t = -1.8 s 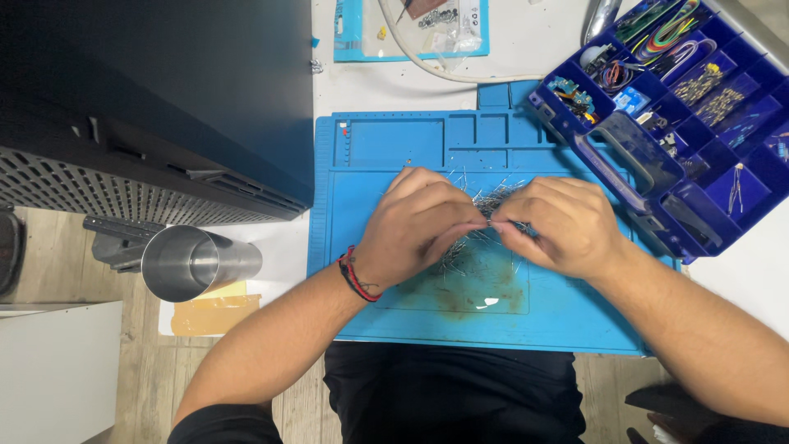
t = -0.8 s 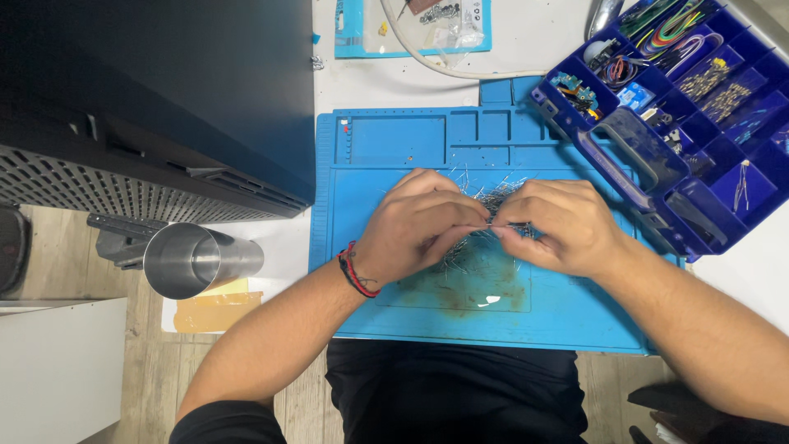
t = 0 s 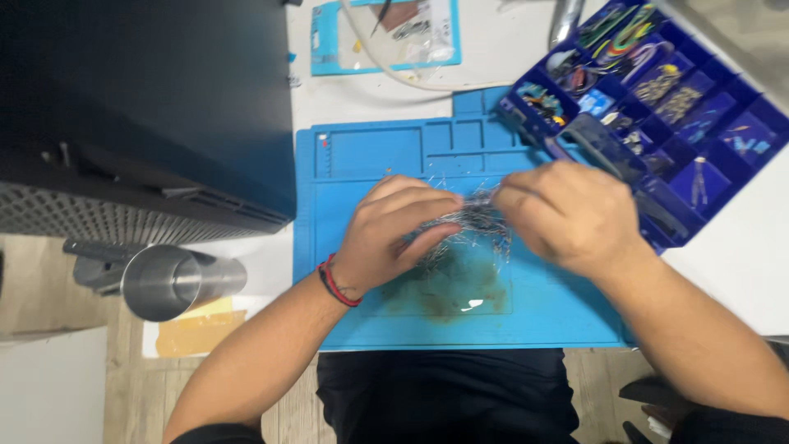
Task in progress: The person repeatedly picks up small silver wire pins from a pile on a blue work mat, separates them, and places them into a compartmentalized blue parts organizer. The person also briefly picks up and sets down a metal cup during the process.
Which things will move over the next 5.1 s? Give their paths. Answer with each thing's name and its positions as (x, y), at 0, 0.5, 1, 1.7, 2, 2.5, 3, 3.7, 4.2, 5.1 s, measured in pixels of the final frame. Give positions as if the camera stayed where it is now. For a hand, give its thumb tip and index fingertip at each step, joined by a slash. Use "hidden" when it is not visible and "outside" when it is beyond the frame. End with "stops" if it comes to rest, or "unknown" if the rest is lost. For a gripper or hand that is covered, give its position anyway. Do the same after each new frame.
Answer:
small silver wire pin: (486, 197) (696, 90) hidden hidden hidden hidden hidden hidden hidden hidden
small silver wire pin: hidden hidden hidden hidden hidden hidden hidden (455, 211) (461, 218) (465, 232)
left hand: (459, 225)/(464, 208) (460, 227)/(460, 214) (449, 218)/(461, 208) (394, 198)/(405, 185) (406, 206)/(413, 196) (430, 215)/(426, 215) (436, 206)/(433, 209) (448, 220)/(453, 203) (456, 222)/(457, 211) (459, 234)/(455, 234)
right hand: (509, 187)/(506, 189) (722, 70)/(720, 74) (725, 64)/(733, 32) (499, 211)/(490, 172) (484, 218)/(479, 180) (472, 221)/(466, 193) (470, 215)/(469, 201) (466, 208)/(465, 208) (466, 217)/(467, 216) (473, 227)/(474, 226)

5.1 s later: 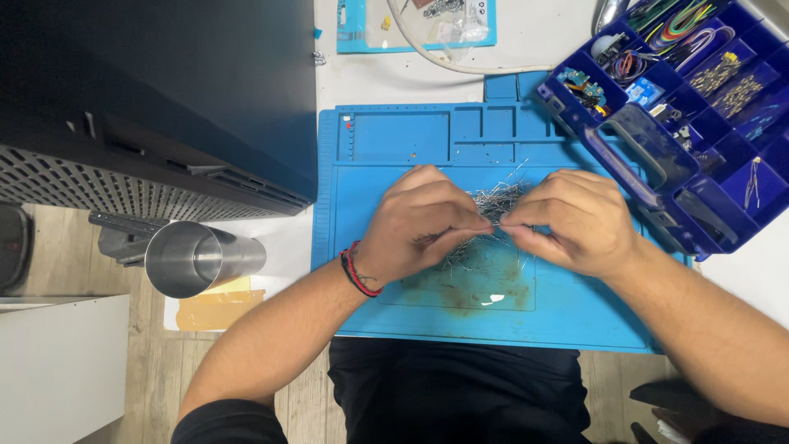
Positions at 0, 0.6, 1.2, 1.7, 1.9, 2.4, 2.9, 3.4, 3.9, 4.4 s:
left hand: (489, 228)/(485, 229) (489, 225)/(484, 223) (490, 222)/(499, 209) (488, 222)/(501, 216) (488, 221)/(499, 216) (488, 224)/(499, 220) (486, 223)/(499, 219) (485, 215)/(494, 212) stops

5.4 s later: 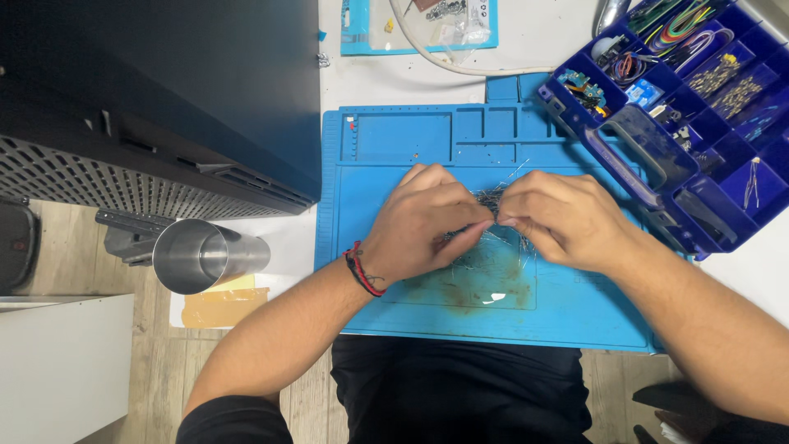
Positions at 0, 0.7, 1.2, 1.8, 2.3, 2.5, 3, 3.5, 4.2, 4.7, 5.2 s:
small silver wire pin: hidden hidden hidden hidden hidden hidden hidden hidden (469, 202) (482, 200) (489, 207)
left hand: (488, 222)/(491, 220) (488, 226)/(489, 225) (487, 216)/(496, 208) (490, 224)/(496, 218) (487, 215)/(498, 212) (485, 209)/(498, 209) (472, 189)/(483, 187) (480, 217)/(486, 192) (462, 208)/(461, 201) (481, 207)/(486, 193) (480, 210)/(489, 207)
right hand: (503, 212)/(501, 218) (501, 216)/(496, 222) (489, 236)/(495, 177) (484, 242)/(486, 186) (485, 236)/(492, 181) (485, 232)/(498, 179) (752, 92)/outside (723, 92)/outside (480, 200)/(483, 196) (494, 200)/(491, 201) (492, 210)/(491, 208)

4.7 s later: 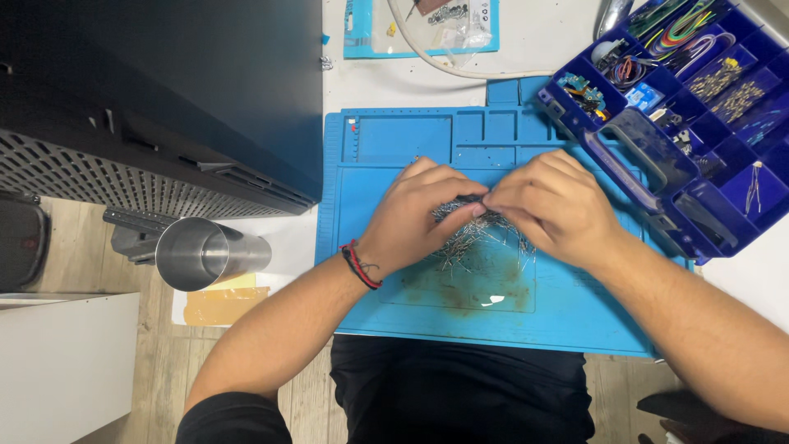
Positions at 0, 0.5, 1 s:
small silver wire pin: (482, 201) (488, 208) (514, 196)
right hand: (494, 201)/(491, 202) (491, 212)/(490, 209) (521, 198)/(518, 197)

